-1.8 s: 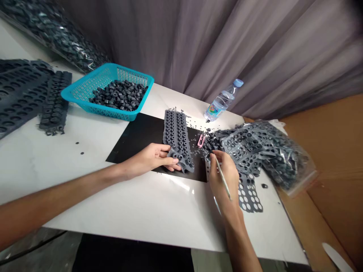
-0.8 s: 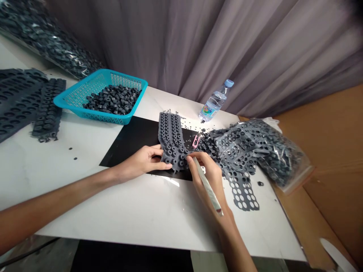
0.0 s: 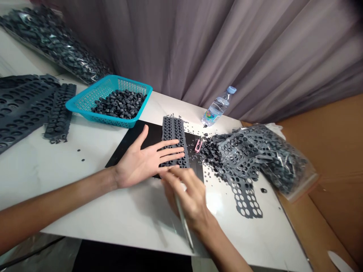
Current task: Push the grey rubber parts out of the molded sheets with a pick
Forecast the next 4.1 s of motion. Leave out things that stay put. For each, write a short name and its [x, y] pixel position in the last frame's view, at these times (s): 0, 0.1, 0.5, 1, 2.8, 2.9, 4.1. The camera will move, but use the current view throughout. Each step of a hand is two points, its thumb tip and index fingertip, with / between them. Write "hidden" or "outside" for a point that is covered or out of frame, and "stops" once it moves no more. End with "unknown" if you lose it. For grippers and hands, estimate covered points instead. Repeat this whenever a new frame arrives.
grey molded rubber sheet: [174, 147] [174, 146] [172, 148] [173, 148] [175, 131] [175, 131] [169, 134]
white pen-shaped pick: [183, 218] [177, 216] [187, 203] [193, 198] hidden hidden [203, 167]
left hand: [149, 126]/[180, 140] [147, 125]/[179, 139] [146, 125]/[177, 136] [146, 120]/[173, 130] [172, 135]/[169, 126] [172, 133]/[172, 126] [174, 160]/[176, 154]
right hand: [167, 182]/[160, 173] [162, 185]/[152, 173] [179, 173]/[171, 161] [190, 169]/[182, 156] unknown

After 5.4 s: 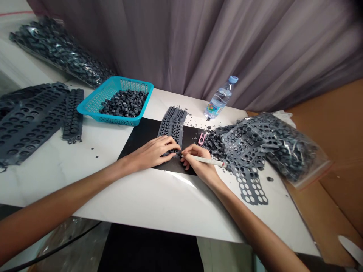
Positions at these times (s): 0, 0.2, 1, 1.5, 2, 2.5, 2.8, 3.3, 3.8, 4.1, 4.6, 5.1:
grey molded rubber sheet: [171, 131] [171, 132] [172, 134] [172, 134] [172, 134] [172, 134] [172, 134] [170, 134] [170, 137] stops
white pen-shaped pick: [204, 160] [202, 161] [215, 155] [209, 158] [209, 159] [208, 159] [208, 159] [202, 162] stops
small grey rubber part: hidden hidden [183, 154] [186, 155] [188, 156] [115, 105] [112, 102] hidden hidden hidden hidden hidden
left hand: [176, 154]/[181, 151] [178, 152]/[180, 153] [182, 151]/[189, 150] [182, 153]/[193, 151] [183, 151]/[196, 151] [130, 102]/[133, 98] [123, 101]/[126, 101] [172, 156]/[175, 154] [173, 159]/[178, 160] [172, 159]/[178, 160] [172, 160]/[176, 160] [165, 128]/[165, 130]
right hand: [184, 154]/[184, 155] [185, 156]/[183, 157] [195, 145]/[194, 147] [191, 148]/[190, 151] [190, 149]/[190, 152] [190, 147]/[189, 151] [191, 148]/[189, 150] [180, 157]/[181, 157] [182, 158]/[182, 159] stops

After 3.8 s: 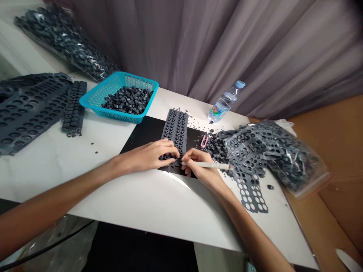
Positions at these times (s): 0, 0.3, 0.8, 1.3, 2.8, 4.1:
white pen-shaped pick: [207, 165] [206, 166] [206, 166] [207, 165] [214, 162] [213, 163]
small grey rubber part: hidden hidden hidden [167, 130] [178, 151] hidden
left hand: [175, 160]/[180, 161] [174, 159]/[180, 161] [174, 161]/[178, 161] [170, 127]/[170, 129] [179, 146]/[186, 147] [181, 159]/[184, 158]
right hand: [184, 159]/[184, 161] [183, 160]/[183, 161] [183, 160]/[182, 162] [185, 162]/[184, 163] [194, 153]/[193, 155] [188, 157]/[189, 159]

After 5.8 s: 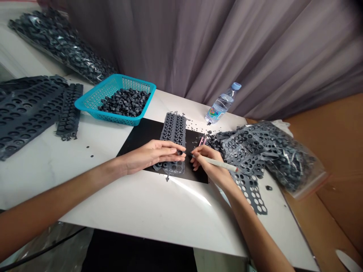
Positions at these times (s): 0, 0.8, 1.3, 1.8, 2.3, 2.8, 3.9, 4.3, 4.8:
white pen-shaped pick: [216, 162] [214, 163] [206, 169] [205, 170] [204, 170] [222, 162] [215, 164] [219, 161] [215, 169]
small grey rubber part: hidden hidden hidden hidden [168, 139] [176, 153] [180, 157] [123, 111] hidden
left hand: [177, 149]/[185, 149] [143, 110]/[148, 104] [175, 156]/[175, 154] [175, 164]/[180, 163] [172, 137]/[172, 138] [177, 152]/[182, 151] [177, 154]/[187, 153] [140, 106]/[144, 99] [178, 146]/[180, 144]
right hand: [195, 154]/[193, 154] [192, 153]/[190, 154] [184, 165]/[183, 165] [182, 163]/[183, 164] [183, 165]/[182, 166] [199, 151]/[198, 151] [194, 155]/[195, 153] [195, 151]/[196, 154] [193, 160]/[193, 162]

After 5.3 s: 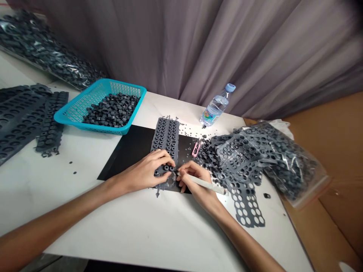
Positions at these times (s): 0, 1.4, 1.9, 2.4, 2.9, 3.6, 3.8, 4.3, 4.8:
small grey rubber part: hidden hidden [142, 130] [164, 157] [162, 159] hidden hidden hidden hidden
left hand: [170, 171]/[176, 167] [109, 118]/[111, 114] [139, 127]/[141, 130] [163, 157]/[167, 155] [163, 158]/[165, 160] unknown

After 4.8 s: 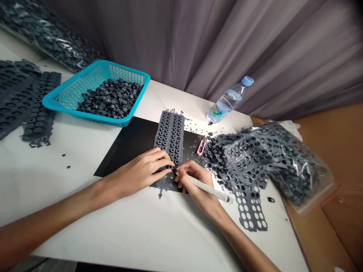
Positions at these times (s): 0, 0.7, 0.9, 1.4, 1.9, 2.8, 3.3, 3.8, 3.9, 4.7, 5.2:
white pen-shaped pick: [205, 187] [206, 187] [204, 186] [203, 188] [207, 185] [206, 187] [215, 185] [212, 183] [212, 184] [212, 187] [171, 205]
small grey rubber part: hidden hidden hidden hidden hidden hidden [169, 158] [172, 163] [172, 162] [174, 165] [174, 167]
left hand: [169, 172]/[176, 174] [171, 168]/[173, 167] [170, 169]/[174, 169] [169, 169]/[173, 170] [170, 168]/[175, 169] [172, 172]/[176, 175] [168, 153]/[171, 154] [171, 159]/[179, 158] [171, 158]/[179, 158] [173, 162]/[180, 161] [176, 174]/[182, 161]
right hand: [180, 169]/[178, 174] [181, 170]/[180, 173] [180, 171]/[179, 174] [178, 172]/[178, 177] [182, 168]/[181, 172] [180, 170]/[180, 174] [190, 162]/[188, 165] [190, 162]/[188, 164] [190, 162]/[189, 164] [190, 163]/[187, 162] [193, 165]/[188, 155]

